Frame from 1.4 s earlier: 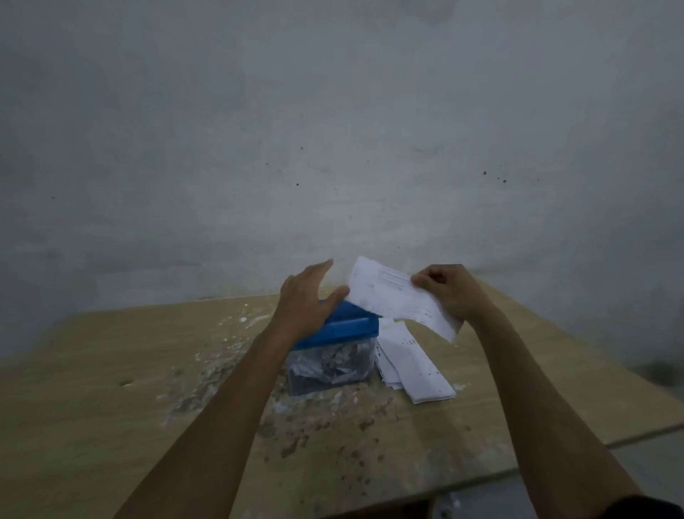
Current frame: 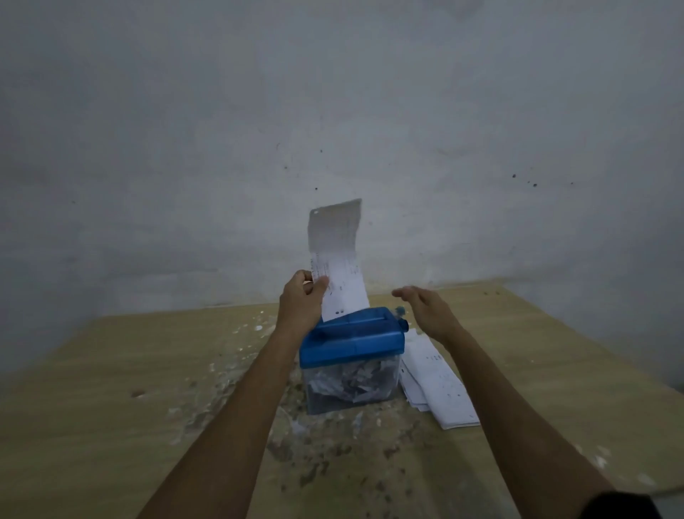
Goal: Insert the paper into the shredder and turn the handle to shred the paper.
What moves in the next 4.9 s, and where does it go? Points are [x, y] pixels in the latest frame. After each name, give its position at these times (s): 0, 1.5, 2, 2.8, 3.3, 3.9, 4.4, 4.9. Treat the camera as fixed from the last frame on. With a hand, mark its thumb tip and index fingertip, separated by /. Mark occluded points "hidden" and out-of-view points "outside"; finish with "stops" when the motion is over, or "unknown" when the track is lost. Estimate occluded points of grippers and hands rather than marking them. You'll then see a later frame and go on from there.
white printed paper strip: [338, 260] [358, 300] [353, 310] [354, 307] [355, 300] [357, 285] [375, 340] [375, 349]
crank handle of blue paper shredder: [402, 317] [410, 344] [416, 347] [409, 306] [410, 328] [415, 352] [417, 327] [410, 304]
left hand: [323, 273]/[322, 281] [370, 347]/[341, 314] [373, 347]/[341, 309] [371, 345]/[343, 307] [372, 343]/[342, 316] [375, 344]/[342, 311] [360, 342]/[346, 306] [356, 341]/[347, 309]
right hand: [407, 288]/[393, 292] [402, 348]/[399, 341] [428, 345]/[432, 372] [420, 272]/[412, 296] [398, 333]/[399, 338] [417, 359]/[420, 369] [429, 317]/[431, 333] [419, 280]/[408, 301]

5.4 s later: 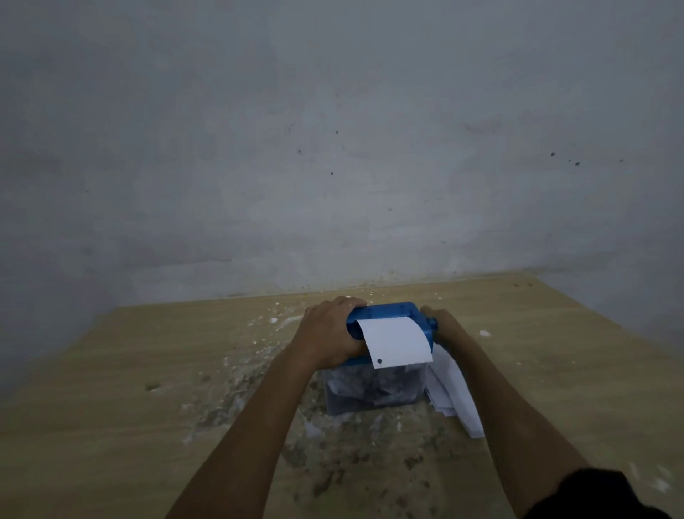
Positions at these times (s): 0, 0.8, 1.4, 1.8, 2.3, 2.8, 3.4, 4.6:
white printed paper strip: [395, 340] [386, 313] [387, 314] [389, 314] [391, 313] [390, 314] [389, 315] hidden
crank handle of blue paper shredder: [432, 322] [444, 326] [432, 301] [434, 324] [442, 350] [444, 312] [434, 321] [440, 305]
left hand: [377, 339]/[364, 304] [391, 344]/[368, 305] stops
right hand: [420, 319]/[421, 321] [457, 312]/[451, 333] [439, 271]/[430, 298] [423, 319]/[421, 328] [452, 358]/[455, 372] [453, 285]/[447, 309] [424, 298]/[425, 313] [449, 274]/[439, 299]

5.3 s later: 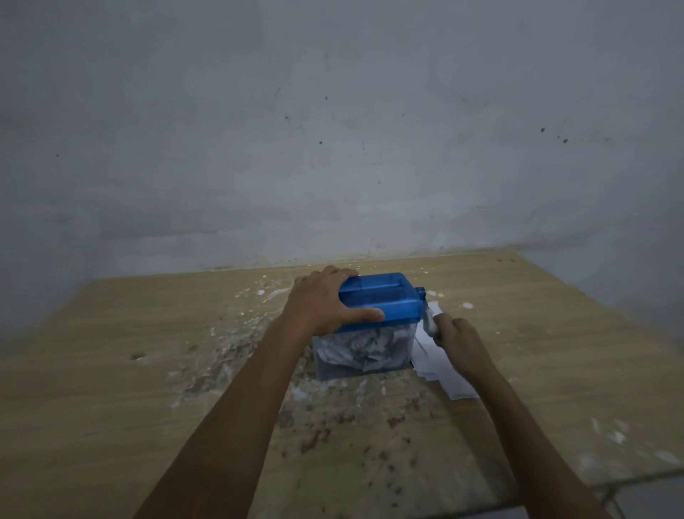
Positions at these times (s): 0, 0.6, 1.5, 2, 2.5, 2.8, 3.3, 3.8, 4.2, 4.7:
white printed paper strip: [448, 375] [448, 375] [448, 375] [448, 375] [448, 375] [463, 353] [463, 359] [505, 303] [421, 235] [364, 218]
crank handle of blue paper shredder: [427, 318] [430, 301] [413, 272] stops
left hand: [382, 311]/[356, 272] [377, 306]/[352, 269] [378, 304]/[352, 269] [379, 306]/[352, 269] [376, 305]/[342, 269] [375, 306]/[342, 270] [376, 305]/[344, 269] [370, 282]/[349, 266] [370, 240]/[359, 264] [345, 216]/[348, 228]
right hand: [439, 323]/[441, 341] [437, 291]/[437, 318] [408, 243]/[410, 273] [430, 314]/[453, 324] [432, 344]/[465, 336] [433, 342]/[463, 337] [458, 336]/[465, 338] [487, 279]/[483, 279] [421, 210]/[412, 216] [389, 194]/[383, 208]

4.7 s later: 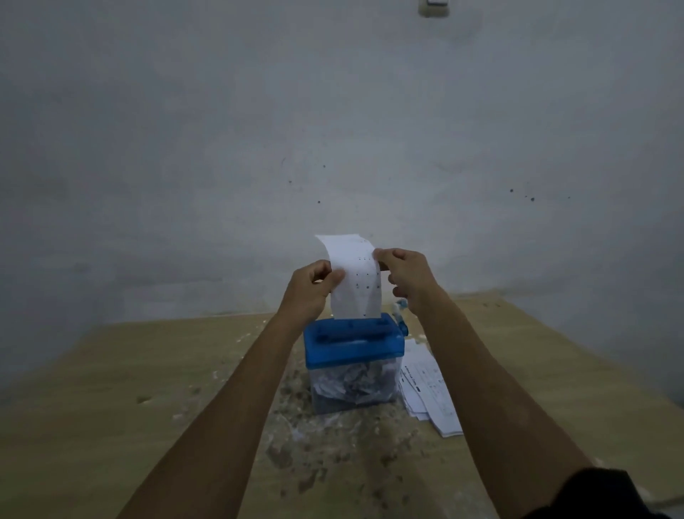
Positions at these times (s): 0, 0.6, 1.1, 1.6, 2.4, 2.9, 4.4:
white printed paper strip: [354, 276] [349, 286] [350, 278] [349, 282] [359, 308] [362, 315] [361, 315]
crank handle of blue paper shredder: [400, 312] [400, 312] [398, 313] [409, 350] [410, 355] [409, 355] [412, 342]
left hand: [341, 268]/[343, 278] [339, 294]/[341, 301] [338, 290]/[335, 307] [340, 294]/[336, 303] [352, 310]/[341, 305] [368, 343]/[346, 309] [373, 343]/[346, 319]
right hand: [378, 249]/[374, 261] [377, 276]/[372, 284] [404, 299]/[396, 298] [409, 348]/[404, 365] [414, 360]/[411, 370] [416, 360]/[415, 377] [404, 352]/[403, 359]

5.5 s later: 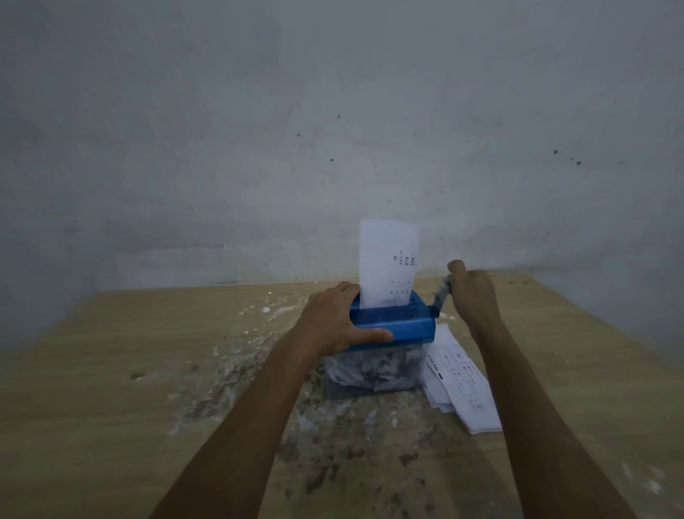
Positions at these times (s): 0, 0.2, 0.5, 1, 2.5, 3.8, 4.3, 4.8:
white printed paper strip: [388, 263] [386, 265] [383, 267] [382, 278] [386, 280] [390, 291] [390, 295] [389, 299]
crank handle of blue paper shredder: [441, 294] [433, 288] [430, 300] [441, 337] [432, 301] [454, 301] [436, 295] [443, 334]
right hand: [454, 265]/[443, 291] [439, 258]/[430, 285] [428, 273]/[422, 293] [446, 341]/[443, 357] [424, 274]/[424, 294] [458, 275]/[447, 299] [431, 271]/[432, 295] [441, 337]/[438, 341]

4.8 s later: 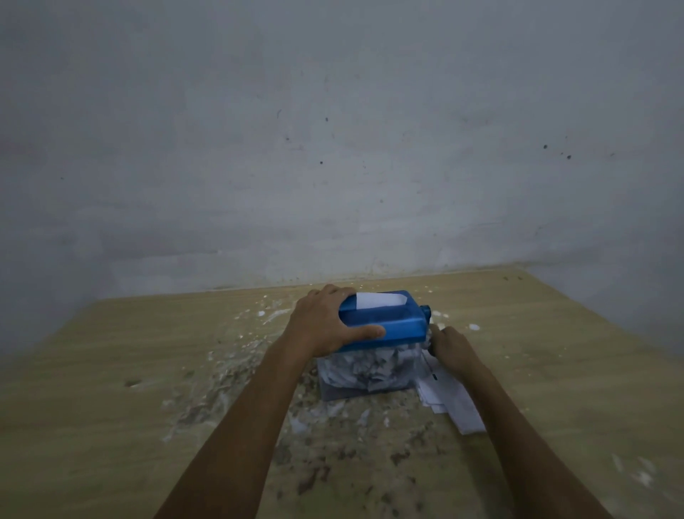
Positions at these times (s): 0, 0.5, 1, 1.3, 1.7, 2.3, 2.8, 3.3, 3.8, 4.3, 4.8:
white printed paper strip: [455, 396] [455, 396] [455, 396] [455, 396] [455, 396] [455, 396] [455, 396] [468, 385] [478, 393] [487, 391] [492, 404]
crank handle of blue paper shredder: [430, 333] [442, 318] [426, 291] [427, 315] [434, 341] [445, 349] stops
left hand: [382, 329]/[354, 290] [381, 330]/[358, 290] [379, 330]/[360, 290] [381, 330]/[358, 290] [383, 331]/[358, 290] [385, 331]/[356, 292] [368, 331]/[340, 291] [366, 334]/[341, 292] [368, 332]/[337, 292] [369, 331]/[336, 290] [383, 320]/[363, 301]
right hand: [433, 336]/[430, 340] [450, 301]/[446, 324] [436, 259]/[425, 286] [416, 316]/[416, 326] [444, 342]/[445, 362] [471, 337]/[467, 376] [449, 387]/[482, 375] [449, 389]/[482, 378] [483, 382]/[487, 387] [495, 370]/[493, 370] [502, 372]/[505, 382]

